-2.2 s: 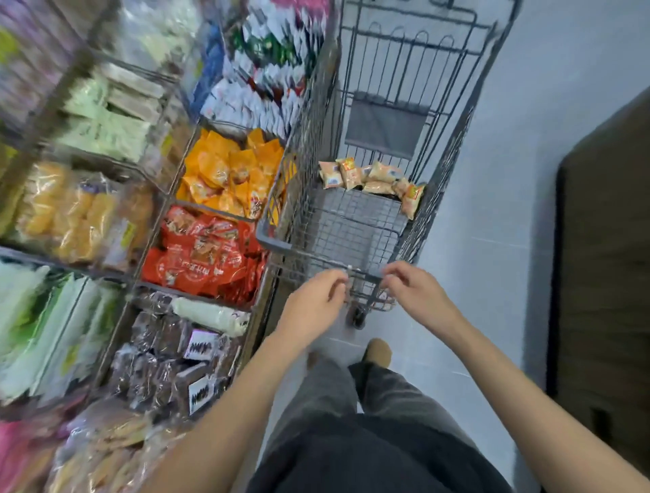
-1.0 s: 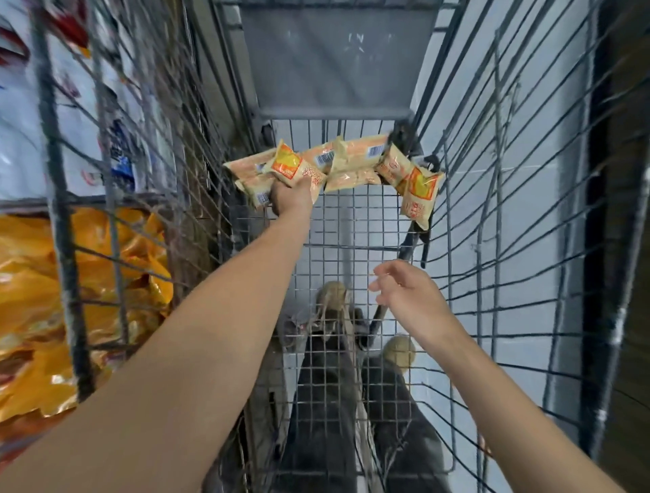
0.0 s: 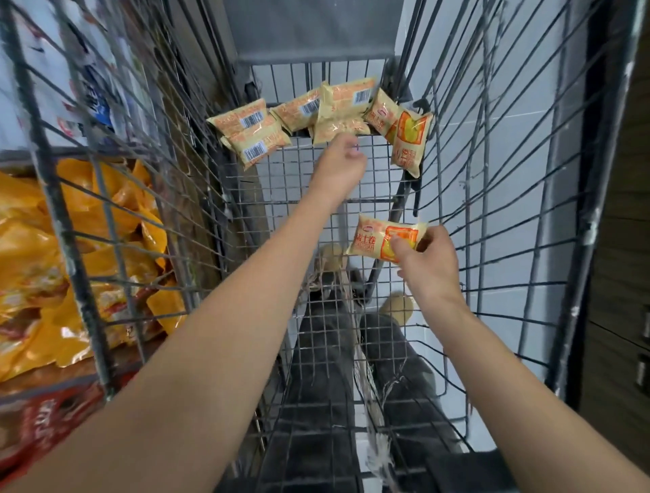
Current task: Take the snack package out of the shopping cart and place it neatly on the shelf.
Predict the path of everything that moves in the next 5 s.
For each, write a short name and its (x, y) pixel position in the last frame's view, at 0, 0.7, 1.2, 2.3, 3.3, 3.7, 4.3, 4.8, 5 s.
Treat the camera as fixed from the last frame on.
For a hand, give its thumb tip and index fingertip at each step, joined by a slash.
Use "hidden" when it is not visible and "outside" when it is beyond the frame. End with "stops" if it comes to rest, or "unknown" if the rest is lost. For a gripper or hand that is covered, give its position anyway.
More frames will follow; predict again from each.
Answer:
cream and orange snack packet: (388, 239) (380, 257) (403, 263) (413, 254) (388, 266) (387, 276) outside hidden hidden
cream and orange snack packet: (410, 141) (392, 152) (362, 215) (420, 235) (394, 250) (395, 253) (451, 419) outside hidden
cream and orange snack packet: (384, 114) (384, 114) (384, 114) (384, 114) (399, 131) (407, 110) outside outside hidden
left hand: (358, 157)/(360, 142) (387, 151)/(374, 139) (353, 217)/(343, 215) (331, 171)/(336, 158) (376, 136)/(395, 100) (401, 125)/(388, 95) outside outside outside
right hand: (395, 233)/(406, 231) (390, 252)/(389, 251) (410, 261)/(414, 250) (409, 222)/(428, 223) (382, 237)/(397, 238) (379, 242)/(393, 241) (428, 460)/(452, 419) unknown

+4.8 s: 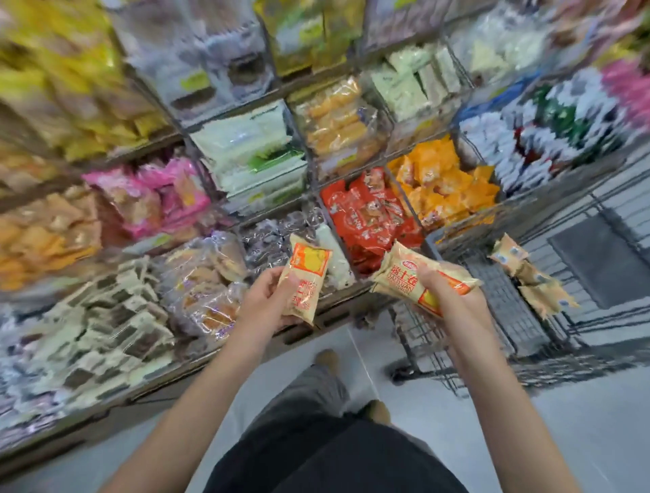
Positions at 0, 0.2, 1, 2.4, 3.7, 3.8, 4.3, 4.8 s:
cream and orange snack packet: (416, 292) (318, 253) outside outside outside outside outside outside
cream and orange snack packet: (427, 275) (328, 233) outside outside outside outside outside outside
cream and orange snack packet: (305, 278) (183, 268) outside outside stops
left hand: (294, 276)/(298, 271) (186, 279)/(187, 270) outside outside outside outside outside outside
right hand: (418, 268)/(423, 264) (323, 226)/(332, 221) outside outside (15, 169)/(2, 122) (18, 170)/(3, 123) (10, 167)/outside (15, 167)/(9, 152)

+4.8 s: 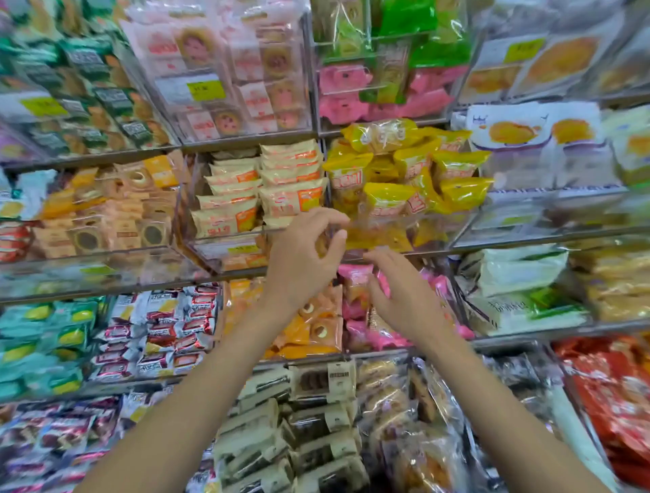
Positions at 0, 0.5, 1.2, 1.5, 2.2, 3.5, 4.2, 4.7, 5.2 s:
left hand: (342, 228)/(349, 221) outside outside outside outside outside outside outside outside
right hand: (368, 276)/(363, 257) outside outside outside outside outside outside outside outside

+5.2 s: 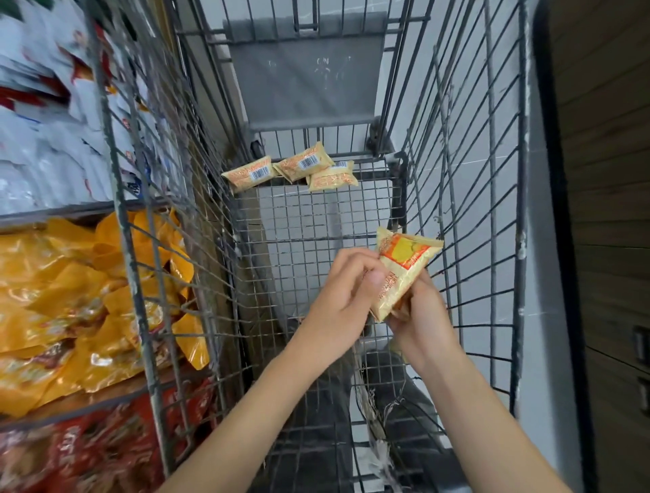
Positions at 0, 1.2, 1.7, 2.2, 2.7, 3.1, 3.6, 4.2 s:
cream and orange snack packet: (387, 242) (375, 262) (383, 299) (375, 284) (371, 289) (412, 378) outside outside
cream and orange snack packet: (403, 272) (356, 294) (377, 269) (376, 259) (371, 265) (432, 327) outside outside
cream and orange snack packet: (250, 174) (250, 174) (250, 174) (255, 167) (270, 180) (380, 326) outside hidden
left hand: (391, 275)/(392, 276) (337, 302)/(341, 277) (350, 270)/(353, 249) (268, 191)/(249, 162) (266, 191)/(255, 175) (380, 356)/(380, 305) outside unknown
right hand: (391, 267)/(380, 252) (396, 260)/(382, 258) (358, 275)/(372, 255) (364, 257)/(379, 245) (360, 262)/(373, 249) (395, 339)/(392, 315) outside unknown

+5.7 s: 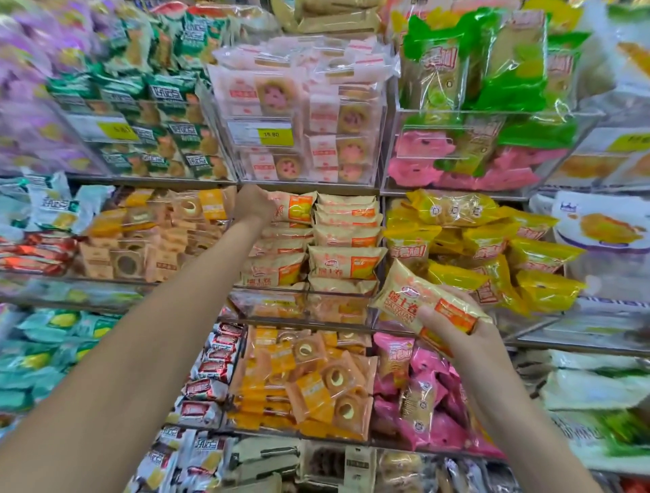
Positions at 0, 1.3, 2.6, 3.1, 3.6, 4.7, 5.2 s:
cream and orange snack packet: (427, 320) (444, 338) (412, 343) (347, 302) (285, 213) (291, 215) (297, 218)
cream and orange snack packet: (432, 302) (450, 316) (430, 325) (348, 280) (284, 199) (292, 199) (298, 199)
left hand: (273, 199)/(267, 202) (279, 208)/(282, 199) (414, 317)/(413, 294) (328, 308)/(327, 279) (273, 220)/(265, 198) (274, 211)/(290, 189) (283, 215)/(301, 200)
right hand: (417, 313)/(424, 285) (438, 328)/(438, 297) (407, 340)/(427, 275) (368, 297)/(374, 251) (374, 322)/(384, 280) (375, 330)/(384, 282) (376, 328)/(383, 283)

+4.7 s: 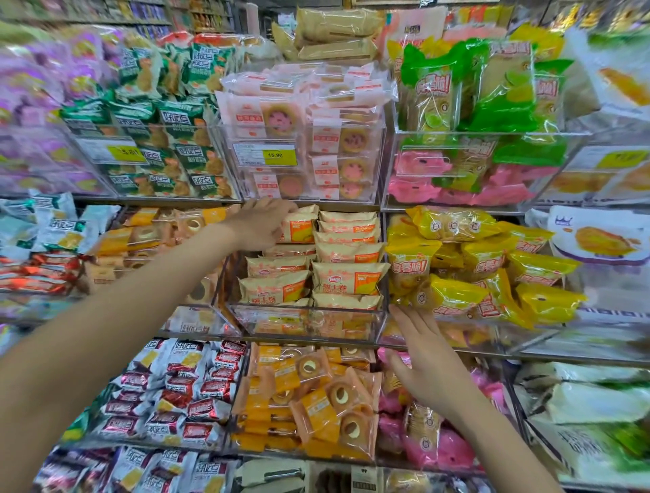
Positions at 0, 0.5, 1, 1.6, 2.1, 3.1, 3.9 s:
cream and orange snack packet: (295, 232) (300, 235) (297, 237) (322, 272) hidden hidden hidden
cream and orange snack packet: (296, 217) (301, 216) (299, 217) (323, 258) hidden hidden hidden
left hand: (277, 229)/(293, 207) (286, 233)/(304, 217) (283, 232)/(295, 211) outside outside outside outside
right hand: (381, 345)/(387, 297) (381, 343)/(387, 298) (385, 343)/(387, 299) outside/(500, 492) outside outside outside

